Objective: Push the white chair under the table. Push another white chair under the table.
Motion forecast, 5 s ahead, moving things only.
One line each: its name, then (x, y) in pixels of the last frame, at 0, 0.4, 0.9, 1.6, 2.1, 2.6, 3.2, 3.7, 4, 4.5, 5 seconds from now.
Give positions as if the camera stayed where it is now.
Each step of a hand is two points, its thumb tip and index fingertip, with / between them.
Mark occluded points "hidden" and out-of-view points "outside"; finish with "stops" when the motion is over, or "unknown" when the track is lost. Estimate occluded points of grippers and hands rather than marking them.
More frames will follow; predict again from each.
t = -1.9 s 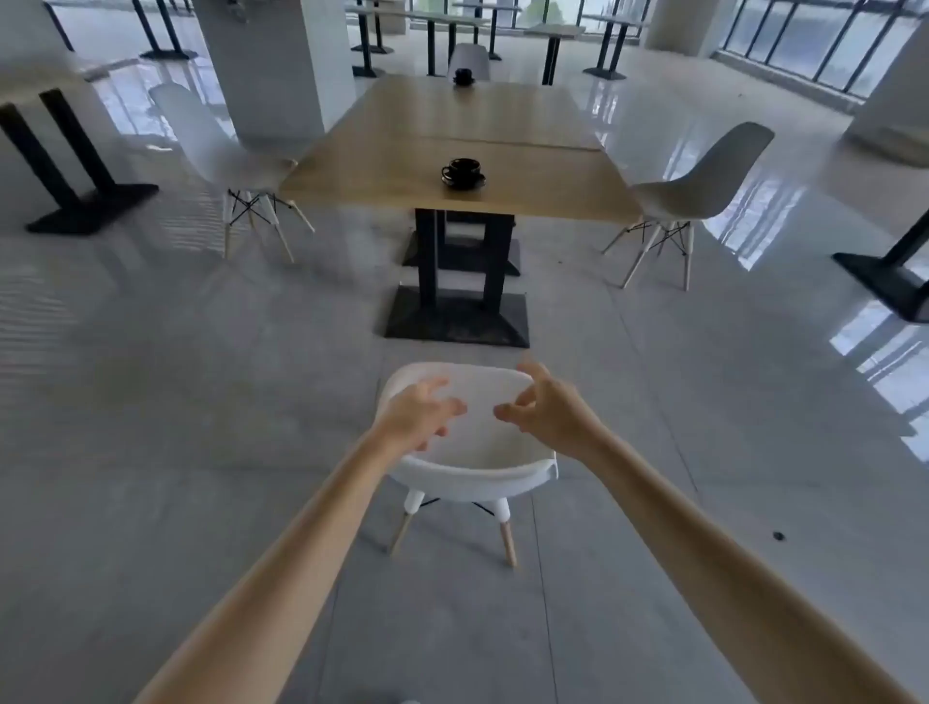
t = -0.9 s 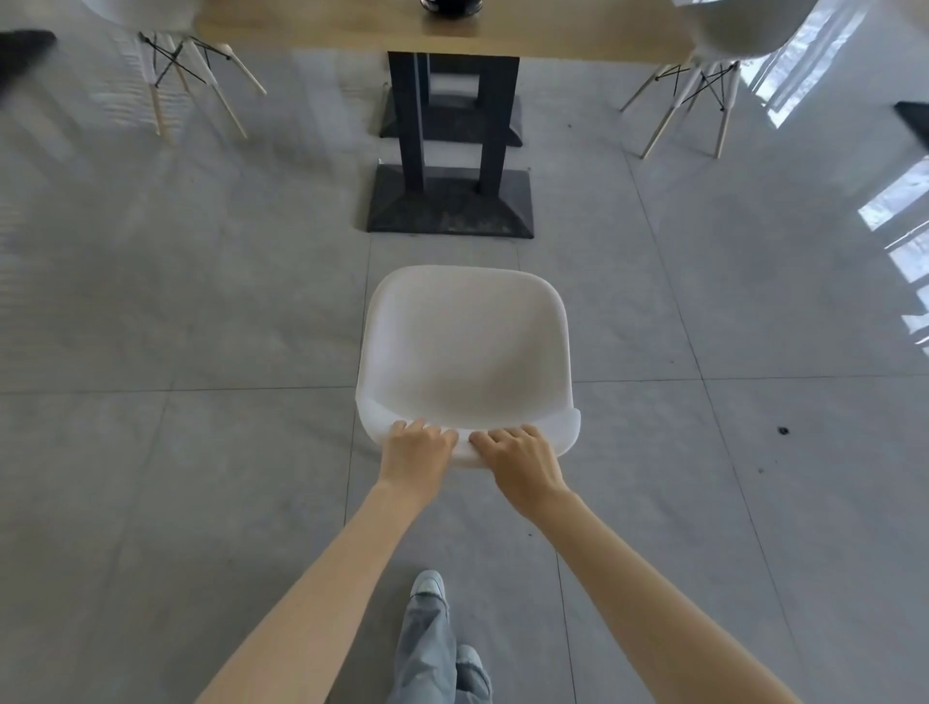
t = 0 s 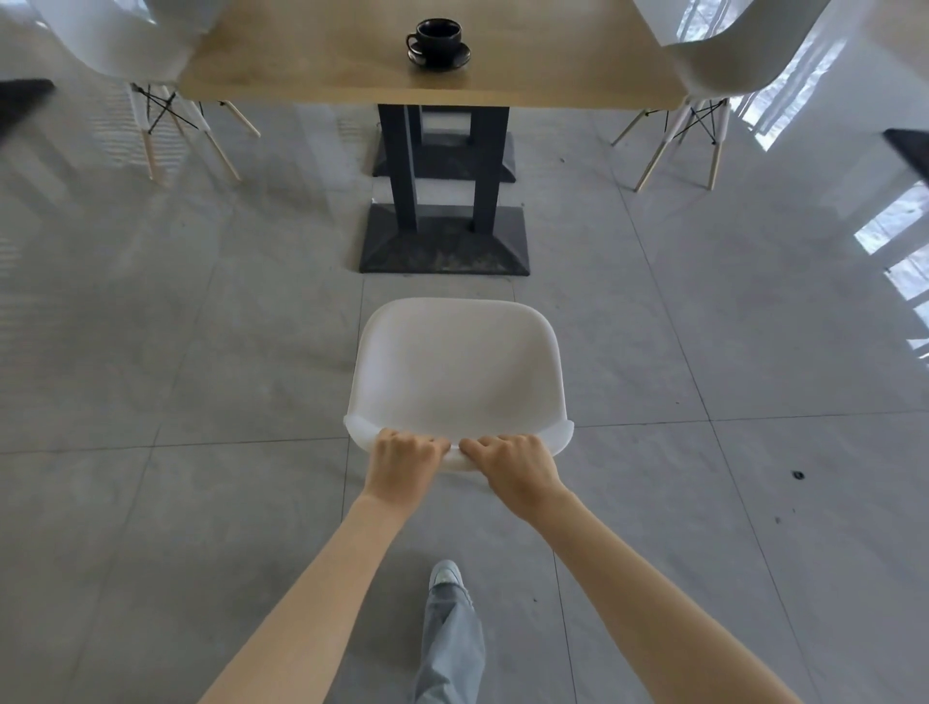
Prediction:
white chair: (459, 380) (456, 334) (460, 308) (458, 269) (457, 247) (455, 235) (452, 245) (451, 246) (438, 255) stops
left hand: (413, 506)/(426, 487) (415, 429)/(428, 410) (422, 377)/(432, 358) (436, 302)/(441, 285) (435, 259)/(444, 242) (437, 232)/(443, 213) (425, 233)/(435, 219) (466, 215)/(465, 200) (548, 92)/(537, 69) outside outside
right hand: (508, 509)/(483, 481) (500, 434)/(476, 407) (502, 378)/(479, 355) (498, 302)/(482, 280) (502, 255)/(484, 237) (499, 227)/(482, 208) (489, 224)/(475, 210) (485, 194)/(480, 181) (545, 74)/(549, 63) outside outside

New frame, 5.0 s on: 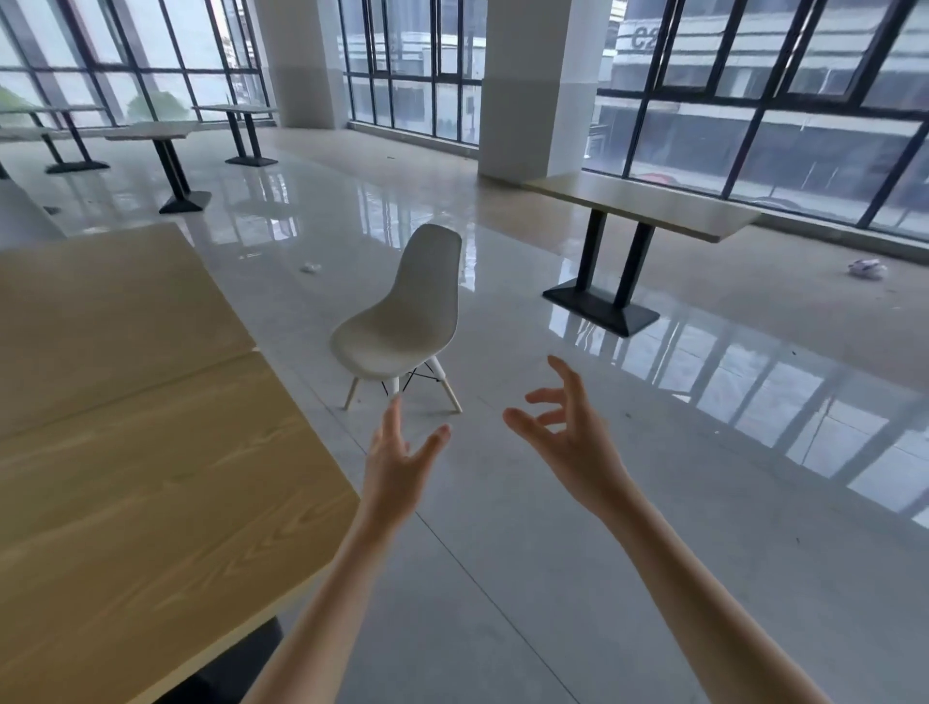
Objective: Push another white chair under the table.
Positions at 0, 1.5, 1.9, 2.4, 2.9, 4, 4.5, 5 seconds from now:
off-white chair: (404, 319) (404, 319) (404, 319) (404, 319) (404, 319) (402, 302) (384, 302) (365, 304)
left hand: (447, 421)/(400, 383) (482, 206)/(461, 204) (477, 209)/(455, 203) (465, 211)/(446, 215) (450, 242)/(439, 248) (454, 258)/(444, 255) (436, 263)/(427, 260) (418, 271)/(409, 267)
right hand: (504, 408)/(546, 348) (499, 203)/(499, 189) (482, 210)/(475, 200) (475, 198)/(457, 188) (444, 231)/(434, 233) (436, 249)/(434, 248) (419, 254)/(415, 255) (400, 261)/(397, 262)

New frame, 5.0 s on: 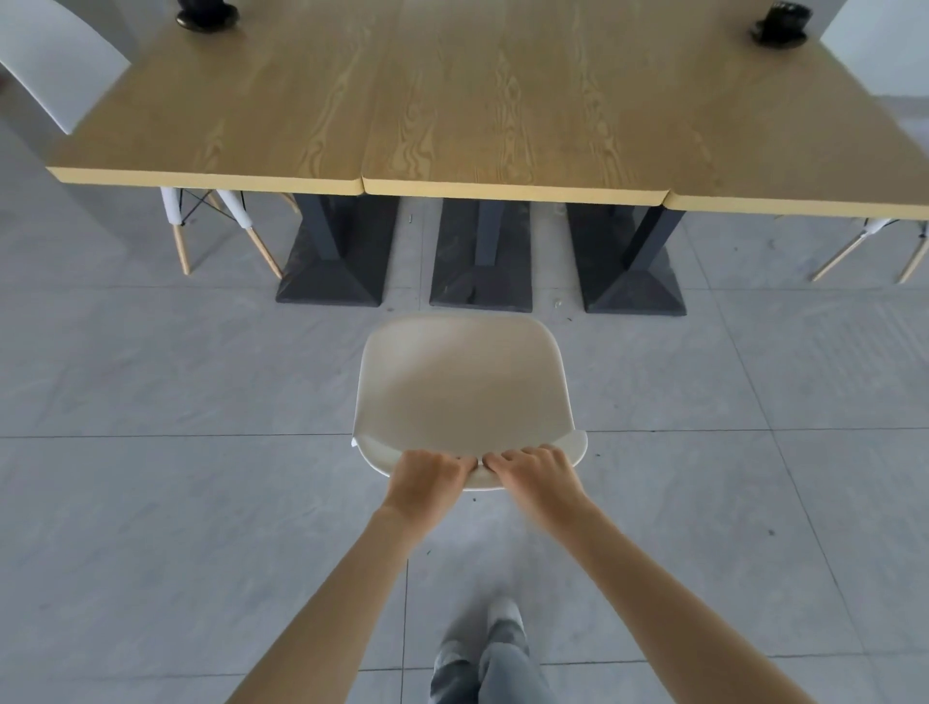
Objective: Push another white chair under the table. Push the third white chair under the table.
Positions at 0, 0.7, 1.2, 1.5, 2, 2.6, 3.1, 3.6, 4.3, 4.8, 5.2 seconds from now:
off-white chair: (466, 398) (464, 323) (460, 284) (458, 270) (450, 264) (453, 263) (454, 253) (615, 205) stops
left hand: (429, 529)/(447, 502) (435, 401)/(450, 379) (430, 338)/(449, 319) (427, 316)/(447, 297) (410, 307)/(433, 290) (411, 311)/(432, 292) (472, 242)/(464, 231) (606, 215)/(590, 173) outside outside outside
right hand: (526, 528)/(502, 496) (518, 400)/(495, 375) (512, 337)/(491, 314) (506, 311)/(486, 291) (490, 277)/(472, 278) (491, 311)/(475, 288) (467, 258)/(465, 245) (630, 205)/(694, 181) outside outside outside

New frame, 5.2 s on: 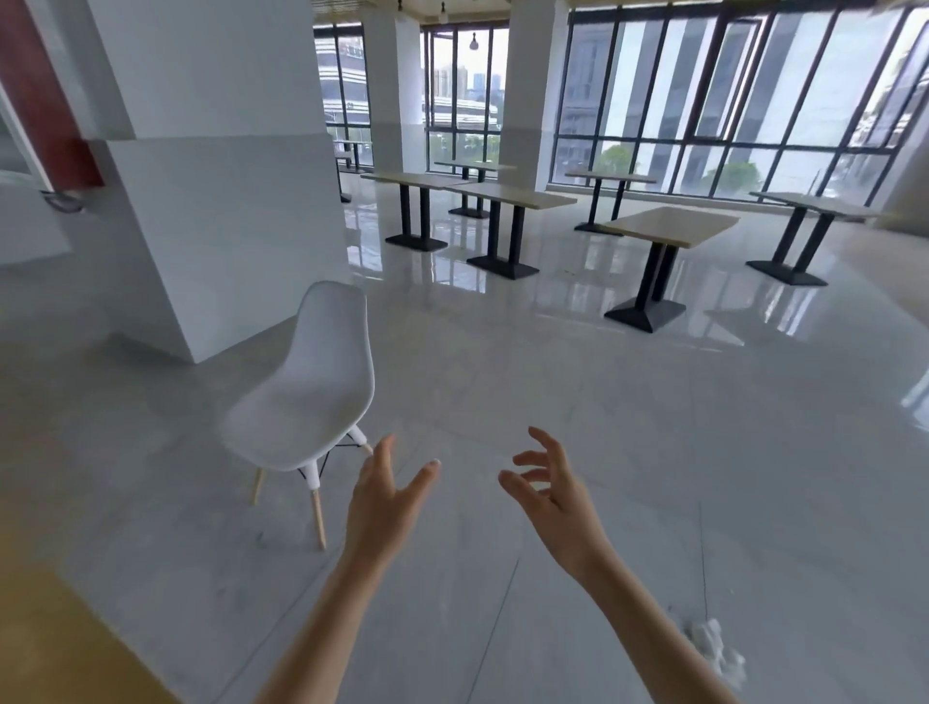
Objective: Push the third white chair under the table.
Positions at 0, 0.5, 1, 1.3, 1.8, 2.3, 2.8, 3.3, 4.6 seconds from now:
white chair: (305, 395) (305, 395) (305, 395) (305, 395) (305, 395) (305, 395) (305, 395) (308, 381) (241, 413)
left hand: (434, 464)/(403, 438) (461, 316)/(427, 311) (425, 269)/(396, 266) (401, 263)/(372, 265) (385, 263)/(362, 265) (365, 263)/(349, 262) (346, 287)/(331, 294) (363, 303)/(354, 300) (307, 336)/(294, 332)
right hand: (500, 471)/(524, 423) (498, 312)/(502, 294) (441, 264)/(441, 252) (415, 244)/(412, 232) (388, 248)/(374, 242) (362, 260)/(344, 258) (334, 282)/(319, 285) (334, 299)/(335, 299) (273, 333)/(271, 330)

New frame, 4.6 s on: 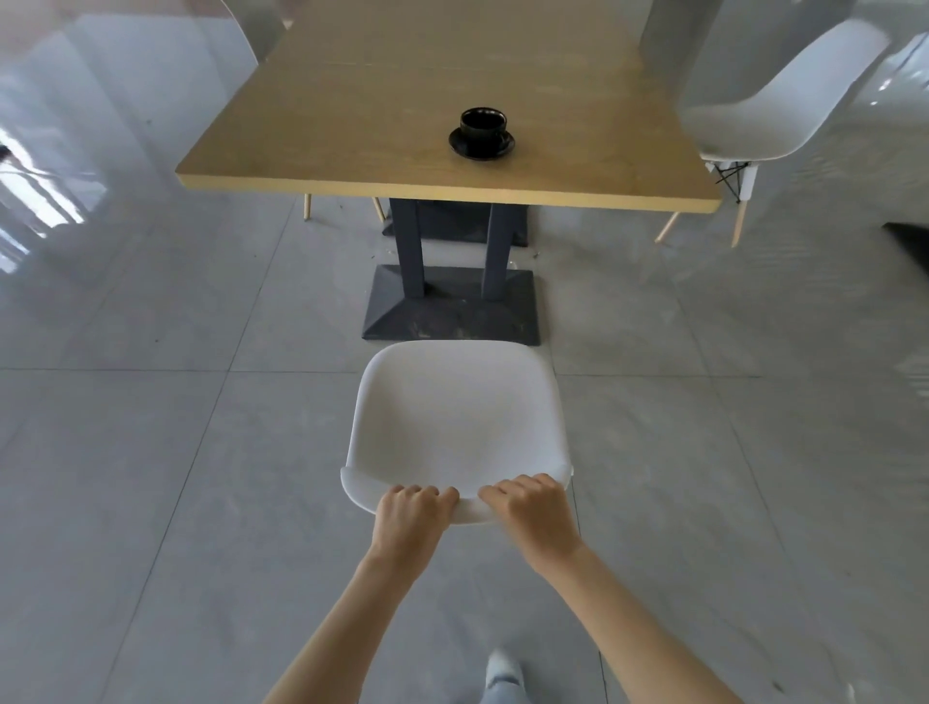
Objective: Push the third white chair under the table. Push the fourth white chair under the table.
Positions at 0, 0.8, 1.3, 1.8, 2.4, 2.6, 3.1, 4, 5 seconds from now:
white chair: (457, 425) (463, 328) (464, 305) (462, 301) (470, 308) stops
left hand: (414, 578)/(430, 543) (443, 391)/(452, 365) (442, 352)/(453, 330) (432, 351)/(445, 329) (501, 312)/(483, 264) (564, 314)/(545, 263) (774, 276)/(748, 232) outside outside
right hand: (515, 547)/(500, 529) (516, 371)/(503, 355) (518, 336)/(503, 321) (512, 332)/(496, 318) (506, 293)/(519, 262) (572, 302)/(604, 277) (793, 277)/(822, 255) outside outside

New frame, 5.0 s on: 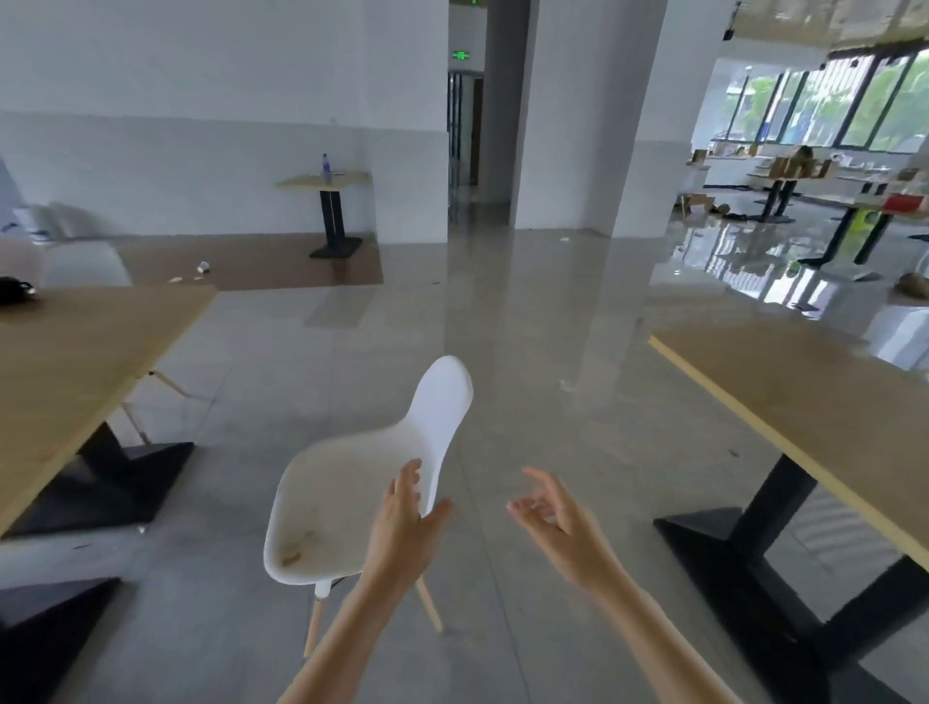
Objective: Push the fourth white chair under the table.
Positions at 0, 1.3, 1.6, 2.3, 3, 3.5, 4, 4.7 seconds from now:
white chair with stained seat: (356, 486) (356, 486) (356, 486) (378, 478) (324, 484) (266, 491) (204, 503) (144, 515)
left hand: (447, 499)/(419, 457) (460, 367)/(435, 375) (480, 358)/(440, 370) (484, 415)/(474, 407) (426, 421)/(416, 409) (362, 427)/(351, 415) (294, 436)/(283, 423) (218, 445)/(209, 430)
right hand: (509, 505)/(516, 472) (474, 341)/(456, 335) (464, 361)/(436, 352) (471, 388)/(464, 391) (423, 392)/(412, 395) (363, 400)/(351, 401) (299, 406)/(286, 406) (231, 411)/(216, 414)

